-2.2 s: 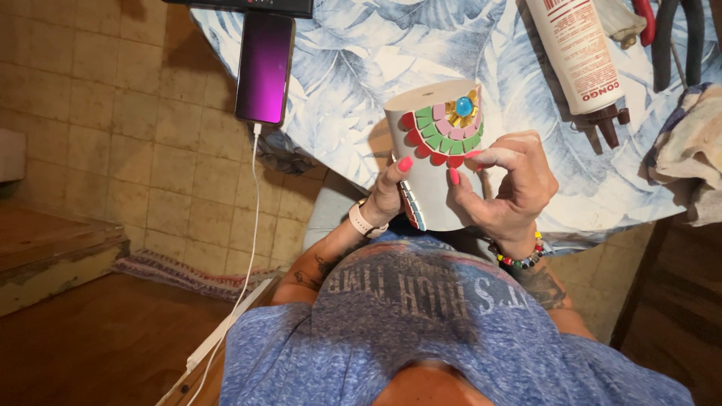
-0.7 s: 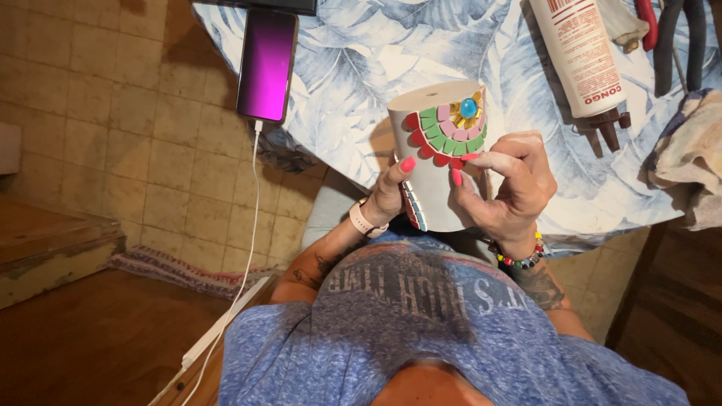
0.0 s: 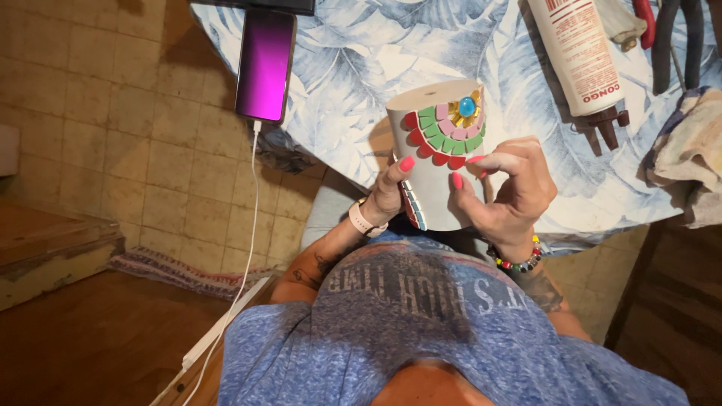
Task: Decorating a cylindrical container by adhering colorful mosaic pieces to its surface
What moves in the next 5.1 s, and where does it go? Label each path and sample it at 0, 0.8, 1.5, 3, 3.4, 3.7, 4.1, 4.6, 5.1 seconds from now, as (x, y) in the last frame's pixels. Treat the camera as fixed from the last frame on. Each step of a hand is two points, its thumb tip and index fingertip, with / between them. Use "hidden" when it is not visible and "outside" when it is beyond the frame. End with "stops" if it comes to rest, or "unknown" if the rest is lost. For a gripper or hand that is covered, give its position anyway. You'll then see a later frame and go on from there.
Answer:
white cylindrical container with colorful mosaic: (438, 155) (437, 154) (439, 154) (441, 155) (442, 156) (443, 156) (442, 163) (435, 171) (446, 158)
left hand: (415, 156)/(425, 127) (415, 153)/(426, 124) (416, 152)/(424, 120) (420, 155)/(430, 119) (421, 155)/(430, 118) (423, 155)/(432, 120) (422, 154)/(437, 119) (420, 165)/(433, 125) (419, 148)/(439, 124)
right hand: (451, 173)/(476, 164) (453, 169)/(475, 163) (452, 166)/(478, 159) (443, 182)/(464, 175) (445, 180)/(468, 175) (445, 181)/(470, 173) (562, 179)/(539, 168) (467, 186)/(486, 184) (446, 174)/(471, 169)

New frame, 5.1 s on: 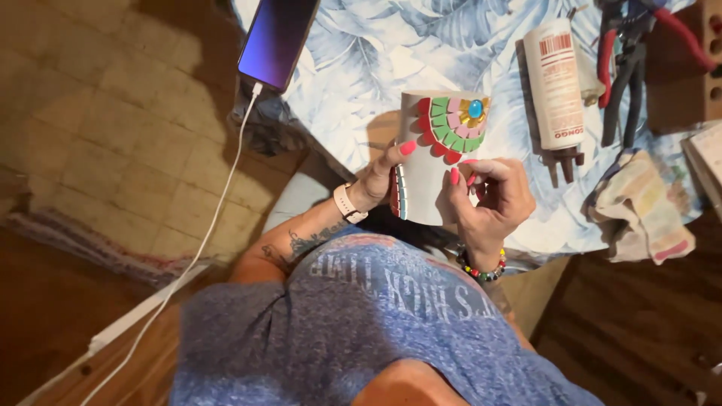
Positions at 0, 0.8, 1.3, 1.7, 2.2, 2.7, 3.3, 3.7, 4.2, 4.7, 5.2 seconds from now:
white cylindrical container with colorful mosaic: (441, 158) (437, 158) (437, 156) (432, 154) (423, 152) stops
left hand: (421, 143)/(439, 127) (413, 145)/(429, 127) (411, 142)/(433, 128) (405, 140)/(438, 133) (397, 141)/(430, 130) (399, 145)/(428, 134) stops
right hand: (449, 166)/(471, 166) (451, 161)/(471, 164) (459, 164)/(478, 163) (537, 174)/(526, 179) (459, 173)/(481, 168) (455, 166)/(482, 163) (456, 166)/(479, 161) (456, 165)/(479, 160) (455, 170)/(480, 165) (455, 171)/(476, 164) (451, 169)/(471, 163)

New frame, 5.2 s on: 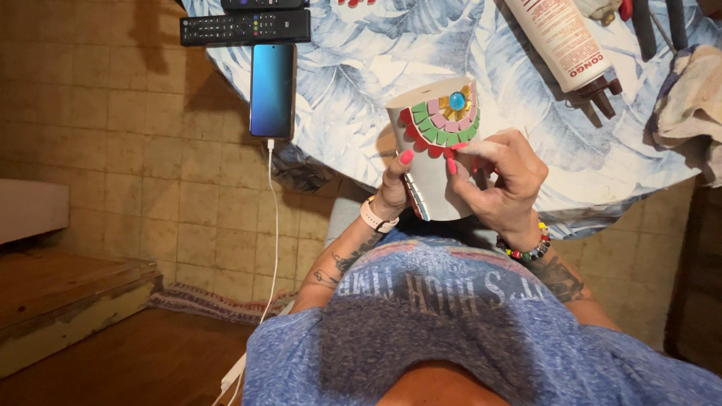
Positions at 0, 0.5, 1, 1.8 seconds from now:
right hand: (448, 158)/(463, 146) (457, 208)/(450, 152) (474, 207)/(455, 156) (452, 176)/(474, 165)

